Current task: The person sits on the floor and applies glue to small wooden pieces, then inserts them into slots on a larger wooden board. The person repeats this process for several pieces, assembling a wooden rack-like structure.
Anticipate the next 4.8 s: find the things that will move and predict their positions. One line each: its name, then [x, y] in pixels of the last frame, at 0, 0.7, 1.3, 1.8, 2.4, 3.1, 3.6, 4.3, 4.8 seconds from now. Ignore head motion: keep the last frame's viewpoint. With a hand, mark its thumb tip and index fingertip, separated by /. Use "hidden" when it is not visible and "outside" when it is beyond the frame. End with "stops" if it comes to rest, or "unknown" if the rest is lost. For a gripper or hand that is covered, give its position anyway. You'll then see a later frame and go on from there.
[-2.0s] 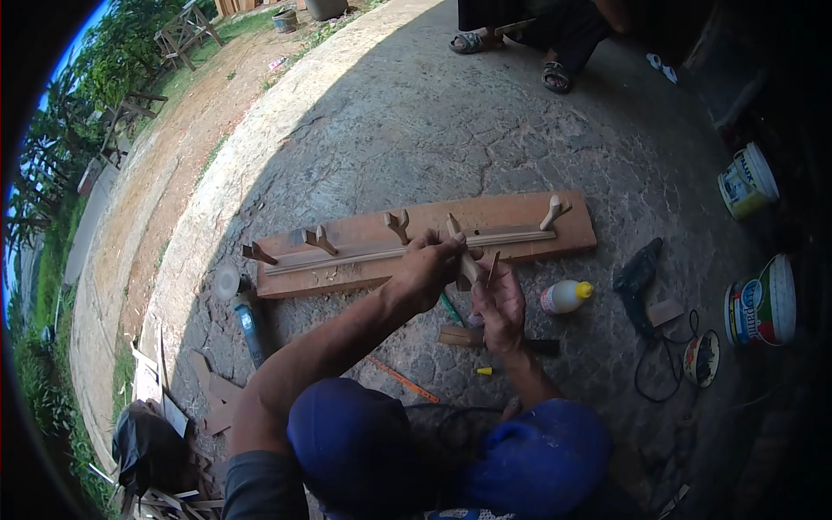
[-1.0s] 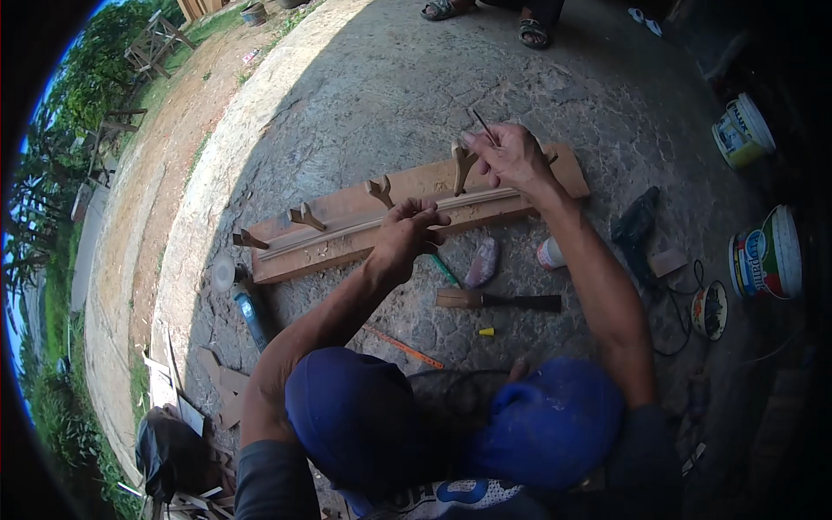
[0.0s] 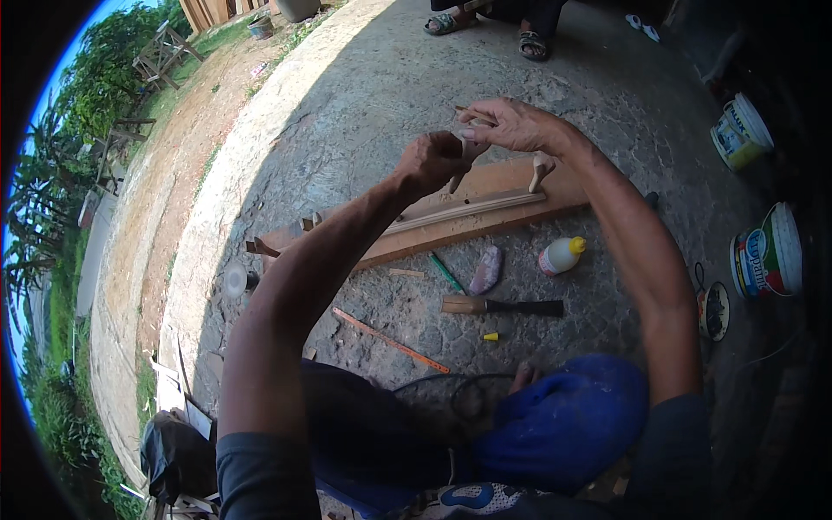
Y-shaped wooden peg: [464, 161] [474, 178] [472, 180] [471, 182] [471, 185] [471, 184] [469, 189] [467, 196] hidden
thin flat wooden stick: [473, 114] [466, 151] [465, 161] [464, 163] [463, 169] [468, 169] [444, 151] [411, 127] hidden
left hand: [465, 168]/[462, 164] [436, 207]/[438, 197] [450, 214]/[448, 192] [452, 213]/[449, 194] [449, 218]/[452, 194] [480, 194]/[476, 190] [476, 196]/[478, 192] [473, 198]/[474, 196] [470, 194]/[471, 191]
right hand: [466, 136]/[467, 132] [478, 170]/[475, 156] [475, 175]/[469, 163] [474, 176]/[465, 163] [476, 180]/[466, 166] [478, 177]/[471, 168] [433, 163]/[441, 162] [417, 135]/[418, 128] [423, 161]/[424, 157]

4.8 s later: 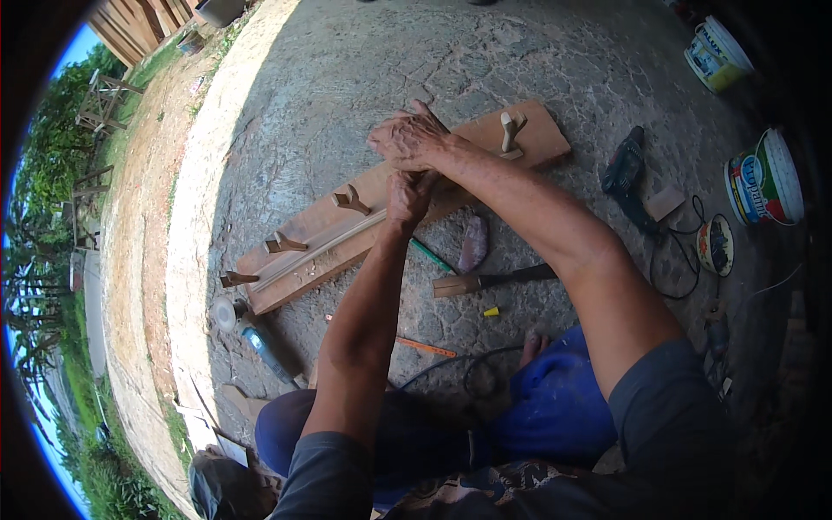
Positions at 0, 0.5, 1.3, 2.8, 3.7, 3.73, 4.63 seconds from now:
left hand: [436, 169]/[437, 164] [431, 174]/[432, 170] [434, 171]/[431, 158] [440, 190]/[423, 174] stops
right hand: [376, 146]/[378, 140] [376, 156]/[375, 148] [422, 109]/[429, 111] [439, 169]/[436, 152] [437, 167]/[432, 153] [437, 167]/[432, 153] [425, 138]/[415, 109]

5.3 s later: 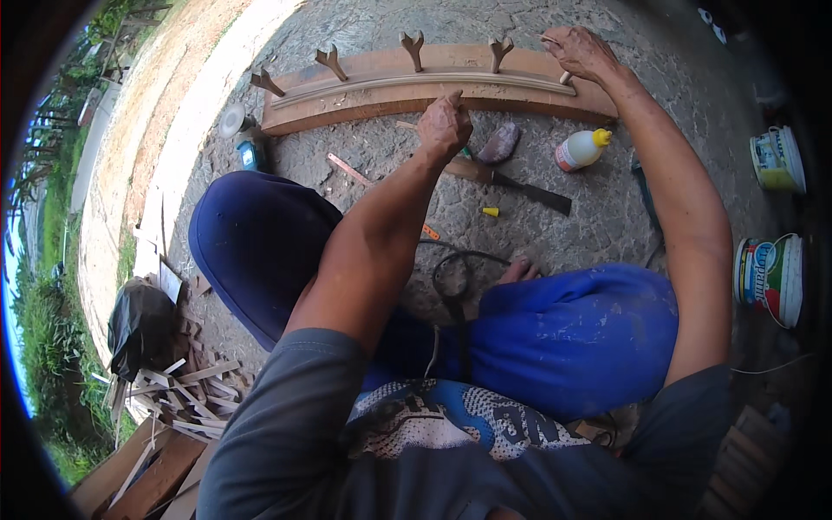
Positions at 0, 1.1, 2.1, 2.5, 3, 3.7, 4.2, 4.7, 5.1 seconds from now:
Y-shaped wooden peg: [567, 74] [567, 74] [567, 74] [565, 75] [564, 62] [560, 60] [570, 69] [532, 54] outside
glue bottle with yellow nozzle: [580, 149] [580, 149] [580, 149] [580, 149] [580, 149] [580, 149] [581, 154] [656, 82] outside
thin flat wooden stick: hidden hidden hidden hidden [587, 26] hidden hidden [568, 230] [568, 230]
left hand: [466, 106]/[460, 92] [467, 111]/[455, 81] [476, 111]/[467, 83] [529, 108]/[535, 85] [537, 120]/[542, 89] [576, 34]/[584, 43] [602, 62]/[590, 57] [543, 32]/[524, 33] outside
right hand: [547, 42]/[547, 40] [514, 51]/[510, 45] [538, 28]/[540, 27] [577, 56]/[584, 59] [572, 48]/[582, 49] [556, 207]/[577, 179] [547, 169]/[595, 156] [617, 105]/[659, 80] outside

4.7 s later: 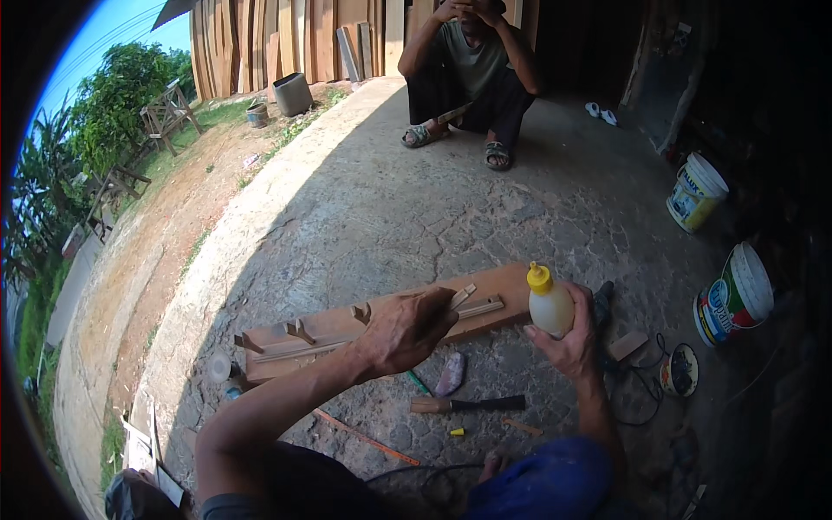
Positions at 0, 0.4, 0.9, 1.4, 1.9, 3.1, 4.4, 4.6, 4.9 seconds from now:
Y-shaped wooden peg: [454, 303] [379, 251] [323, 258] [353, 270] [372, 250] [398, 262] stops
glue bottle with yellow nozzle: [550, 305] [460, 222] [395, 187] [484, 196] [501, 139] [458, 158] [451, 168] stops
left hand: [454, 311]/[441, 309] [412, 242]/[417, 255] [380, 237]/[415, 234] [376, 229]/[423, 252] [400, 248]/[405, 241] [401, 279]/[399, 262] stops
right hand: [528, 327]/[558, 282] [471, 223]/[469, 188] [457, 221]/[428, 174] [484, 197]/[513, 154] [525, 137]/[506, 124] [449, 196]/[456, 147] [439, 209]/[445, 152] stops

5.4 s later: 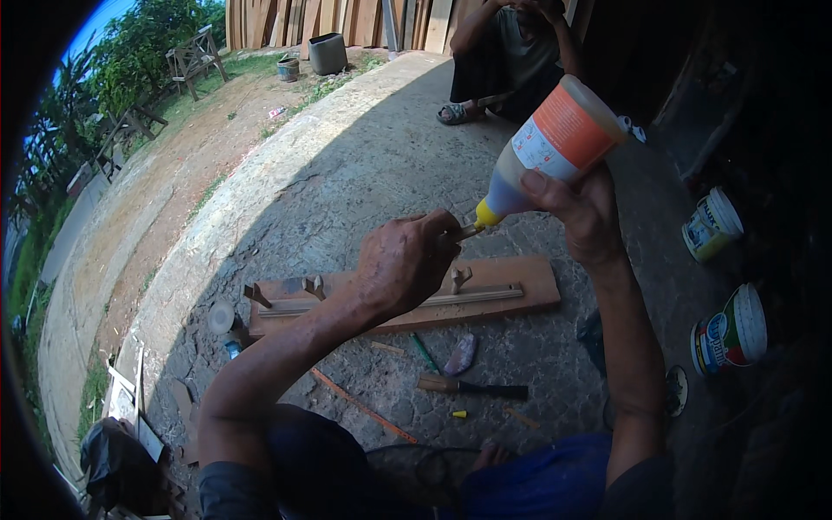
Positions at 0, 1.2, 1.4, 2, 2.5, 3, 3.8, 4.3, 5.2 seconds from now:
Y-shaped wooden peg: [464, 234] [467, 233] [464, 233] [465, 231] [461, 232] [460, 232] [452, 230] [460, 274] [498, 228]
glue bottle with yellow nozzle: [555, 149] [552, 150] [555, 150] [550, 150] [548, 152] [544, 153] [556, 195] [575, 339] [564, 337]
left hand: [455, 248]/[452, 234] [454, 249]/[452, 232] [450, 248]/[452, 231] [451, 248]/[451, 233] [448, 248]/[446, 233] [448, 236]/[443, 228] [451, 242]/[442, 232] [469, 251]/[473, 261] [499, 207]/[502, 215]
right hand: [531, 182]/[534, 134] [530, 180]/[530, 142] [535, 178]/[534, 136] [532, 178]/[530, 141] [531, 177]/[528, 139] [537, 163]/[528, 137] [555, 190]/[547, 182] [569, 344]/[569, 334] [533, 244]/[539, 231]

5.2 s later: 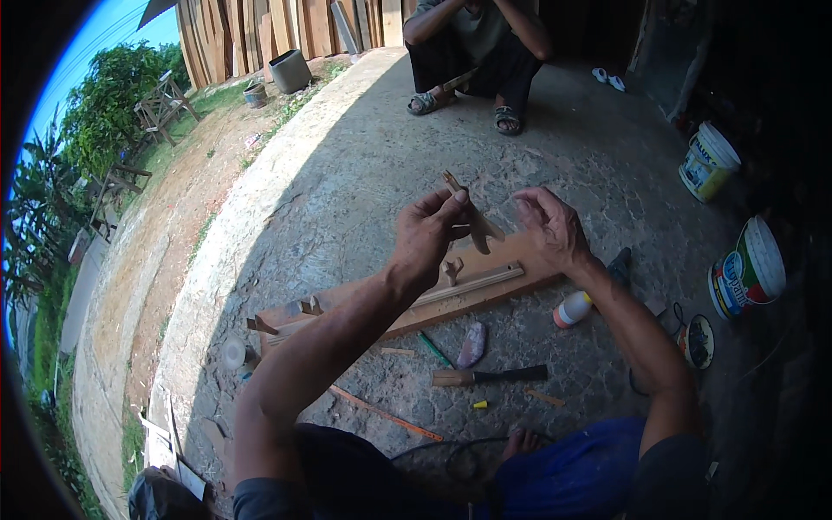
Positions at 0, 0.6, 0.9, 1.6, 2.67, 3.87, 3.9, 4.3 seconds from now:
Y-shaped wooden peg: [471, 214] [514, 210] [497, 215] [514, 246] [511, 255] [518, 257] stops
left hand: [465, 192]/[472, 200] [497, 249]/[504, 252] [462, 307]/[465, 309] [442, 301]/[431, 290] [433, 291]/[429, 283] [446, 296]/[434, 280] stops
right hand: [514, 222]/[519, 206] [519, 221]/[518, 202] [518, 225]/[515, 212] [523, 256]/[517, 242] [522, 261]/[515, 249] [533, 252]/[520, 247] stops

